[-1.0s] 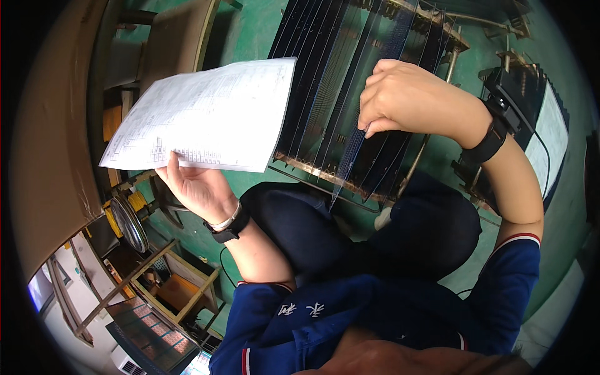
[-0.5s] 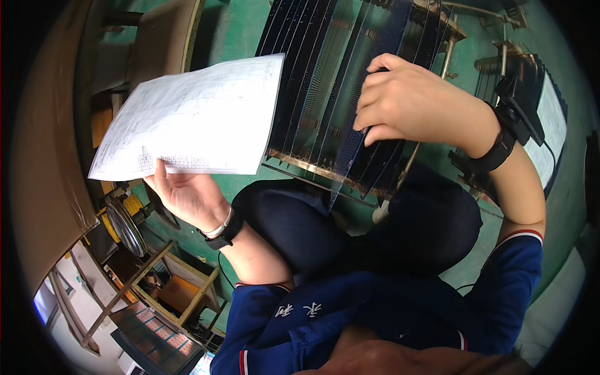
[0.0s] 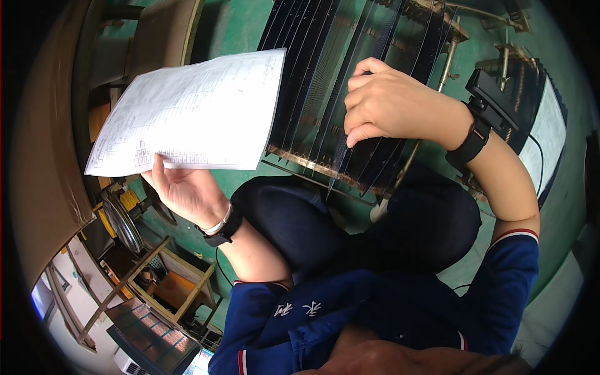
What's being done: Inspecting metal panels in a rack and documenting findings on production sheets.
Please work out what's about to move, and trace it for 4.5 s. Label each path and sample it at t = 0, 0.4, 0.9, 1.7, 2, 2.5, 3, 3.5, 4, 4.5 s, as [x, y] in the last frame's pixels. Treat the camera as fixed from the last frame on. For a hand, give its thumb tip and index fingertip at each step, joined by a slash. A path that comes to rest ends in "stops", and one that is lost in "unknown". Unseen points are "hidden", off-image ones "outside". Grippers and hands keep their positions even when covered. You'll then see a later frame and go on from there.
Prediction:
white production sheet in plastic sleeve: [190, 115] [196, 115] [238, 98] [356, 47] [356, 47] [357, 49] [335, 68] [343, 75] [336, 99] [359, 87]
slotted metal rack of dark panels: [352, 92] [352, 92] [352, 92] [352, 92] [352, 92] [330, 68] [303, 68] [286, 48] [301, 58] [259, 75]
left hand: [156, 158]/[140, 145] [154, 169]/[134, 156] [182, 188]/[167, 162] [180, 167]/[173, 145] [226, 145]/[226, 134] [250, 140]/[260, 142] [225, 150]/[233, 149] [236, 159]/[255, 162] [251, 186]/[257, 187] [249, 168]/[254, 168]
right hand: [356, 147]/[364, 132] [361, 141]/[362, 128] [363, 113]/[338, 98] [468, 62]/[471, 50] [448, 70]/[456, 57] [444, 78]/[450, 64] [465, 53]/[464, 64] [430, 14]/[425, 25] [455, 40]/[457, 59] [511, 50]/[509, 68]

